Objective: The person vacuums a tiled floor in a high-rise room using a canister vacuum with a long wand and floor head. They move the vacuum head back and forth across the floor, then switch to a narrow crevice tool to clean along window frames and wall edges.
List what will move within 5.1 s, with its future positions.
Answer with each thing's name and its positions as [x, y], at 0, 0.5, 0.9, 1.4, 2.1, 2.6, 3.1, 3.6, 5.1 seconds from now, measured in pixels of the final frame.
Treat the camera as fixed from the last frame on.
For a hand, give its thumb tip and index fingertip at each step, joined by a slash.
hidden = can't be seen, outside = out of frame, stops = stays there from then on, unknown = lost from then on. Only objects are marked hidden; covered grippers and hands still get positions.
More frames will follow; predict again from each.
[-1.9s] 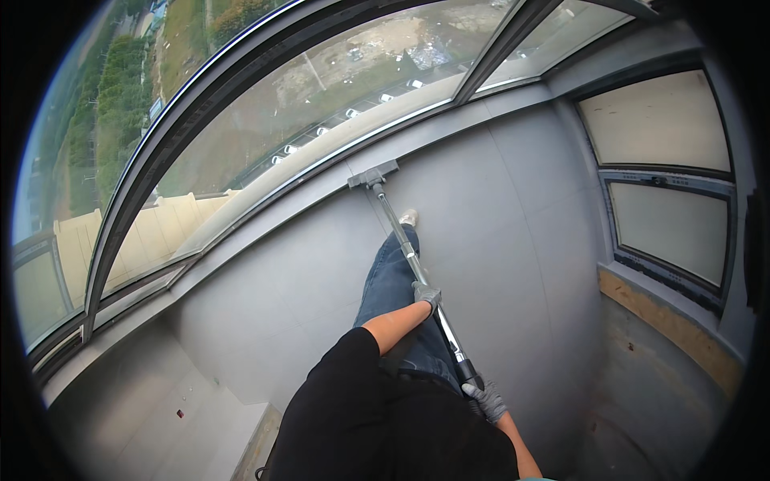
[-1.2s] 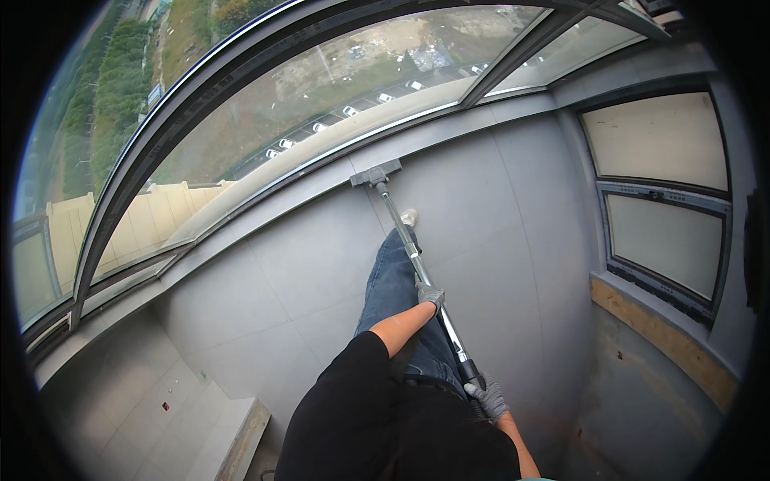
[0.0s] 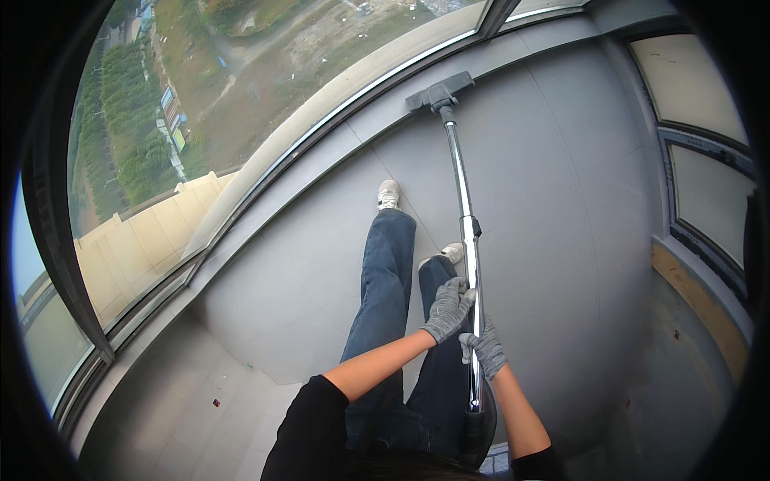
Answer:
chrome vacuum wand with floor head and hose: [469, 228] [474, 236] [476, 247] [473, 247] [468, 246] [466, 246] [456, 227] [381, 220] [621, 100]
left hand: [471, 295]/[461, 280] [360, 148]/[343, 138] [380, 153]/[366, 136] [374, 150]/[361, 134] [378, 156]/[368, 138] [374, 147]/[359, 130] [438, 209]/[440, 217] [380, 209]/[388, 224] [608, 111]/[609, 119]
right hand: [462, 337]/[470, 324] [451, 332]/[456, 321] [445, 333]/[450, 324] [444, 336]/[449, 328] [442, 334]/[447, 327] [442, 330]/[447, 326] [440, 326]/[444, 319] [390, 320]/[398, 310] [684, 176]/[669, 166]

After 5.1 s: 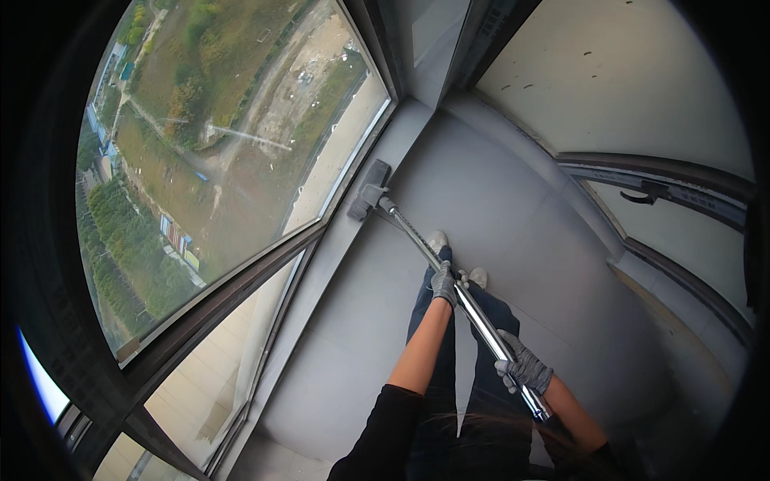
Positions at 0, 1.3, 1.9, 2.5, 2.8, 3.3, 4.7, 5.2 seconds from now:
chrome vacuum wand with floor head and hose: [438, 265] [509, 225] [457, 209] [524, 256] [561, 287] [598, 327] [581, 354] [551, 345]
left hand: [444, 260]/[451, 265] [505, 230]/[490, 233] [448, 209]/[428, 206] [511, 256]/[493, 254] [549, 285]/[535, 286] [589, 321]/[581, 321] [574, 353]/[565, 356] [534, 327]/[534, 336]
right hand: [494, 366]/[499, 332] [530, 339]/[510, 339] [456, 309]/[434, 302] [531, 360]/[517, 353] [563, 380]/[549, 376] [584, 397]/[575, 389] [575, 430]/[576, 413] [565, 459]/[570, 436]

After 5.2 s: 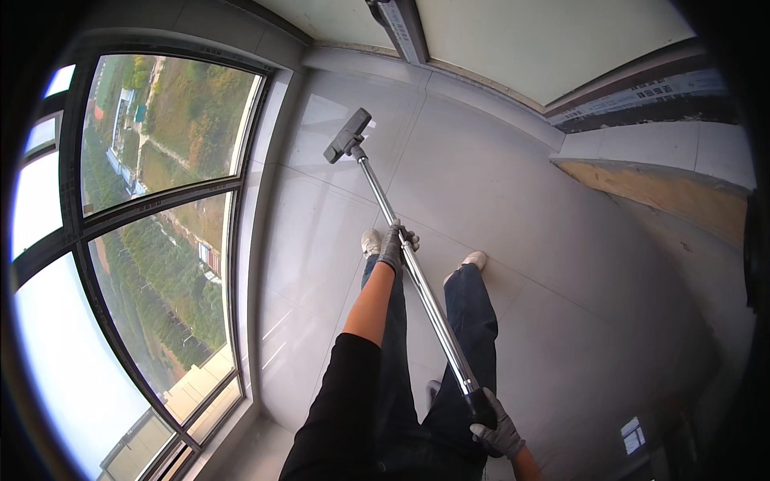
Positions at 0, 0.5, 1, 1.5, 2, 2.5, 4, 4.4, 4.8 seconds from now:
chrome vacuum wand with floor head and hose: [395, 225] [308, 214] [309, 212] [458, 295] [316, 239] [338, 273] [387, 356] [283, 332] [335, 365]
left hand: [395, 217]/[403, 231] [334, 215]/[339, 224] [342, 215]/[342, 224] [497, 318]/[487, 323] [353, 239]/[350, 246] [375, 280]/[371, 286] [428, 365]/[422, 367] [314, 329]/[315, 331] [364, 376]/[364, 375]
right hand: [470, 429]/[485, 390] [363, 341]/[376, 303] [362, 328]/[378, 295] [528, 441]/[543, 417] [396, 333]/[400, 300] [412, 376]/[424, 346] [435, 458]/[452, 436] [334, 402]/[341, 381] [372, 455]/[377, 433]

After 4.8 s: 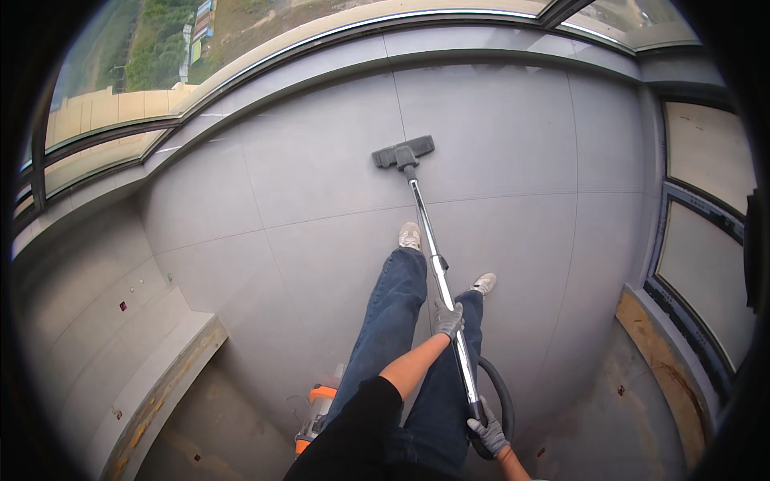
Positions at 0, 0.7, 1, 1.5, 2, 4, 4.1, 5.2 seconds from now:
chrome vacuum wand with floor head and hose: [438, 265] [357, 185] [386, 259] [323, 198] [294, 276] [341, 315] [344, 314] [176, 268]
left hand: [460, 304]/[444, 299] [379, 213]/[364, 211] [413, 286]/[402, 288] [362, 232]/[357, 233] [322, 319]/[316, 317] [381, 333]/[374, 336] [388, 332]/[382, 335] [208, 264]/[211, 268]
right hand: [466, 424]/[485, 395] [391, 340]/[408, 314] [428, 414]/[445, 384] [363, 344]/[381, 311] [308, 423]/[327, 394] [400, 422]/[412, 395] [407, 422]/[417, 395] [198, 295]/[198, 276]

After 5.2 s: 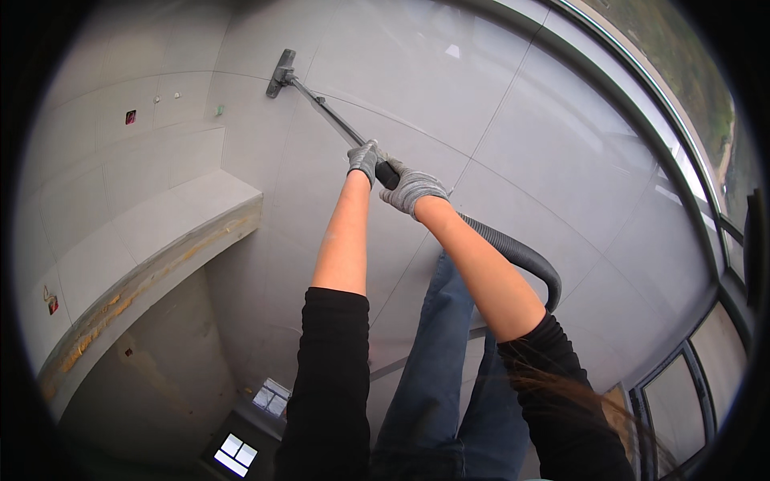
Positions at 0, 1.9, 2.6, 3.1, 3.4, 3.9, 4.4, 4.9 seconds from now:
chrome vacuum wand with floor head and hose: [327, 111] [525, 212] [495, 143] [570, 292] [407, 200] [334, 166] [556, 306] [422, 235]
left hand: [379, 142]/[374, 150] [555, 270]/[526, 252] [530, 197]/[509, 187] [605, 330]/[593, 332] [466, 220]/[454, 226] [421, 180]/[397, 187] [594, 334]/[571, 331] [479, 248]/[464, 252]
right hand: [387, 196]/[395, 161] [559, 400]/[579, 376] [560, 327]/[575, 296] [624, 420]/[630, 402] [520, 330]/[531, 289] [443, 255]/[452, 220] [609, 432]/[623, 405] [528, 355]/[533, 319]

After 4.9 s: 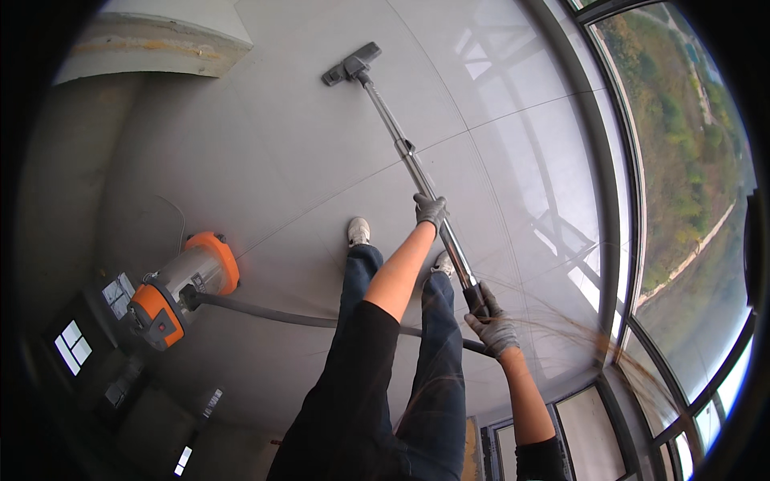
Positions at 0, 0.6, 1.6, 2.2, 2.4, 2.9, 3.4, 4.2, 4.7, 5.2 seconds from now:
chrome vacuum wand with floor head and hose: [408, 153] [453, 297] [257, 150] [386, 335] [343, 294] [211, 167] [313, 285] [372, 234] [314, 361] [378, 295]
left hand: [443, 202]/[425, 199] [494, 350]/[473, 349] [297, 193]/[286, 191] [419, 389]/[401, 378] [387, 346]/[372, 338] [253, 203]/[252, 209] [338, 345]/[327, 333] [356, 257]/[348, 242] [304, 380]/[298, 357] [358, 302]/[353, 289]
right hand: [466, 322]/[485, 285] [498, 433]/[514, 407] [292, 279]/[305, 245] [412, 462]/[419, 442] [375, 430]/[384, 408] [228, 259]/[244, 232] [319, 414]/[340, 406] [321, 333]/[329, 324] [254, 442]/[266, 444] [301, 384]/[313, 382]

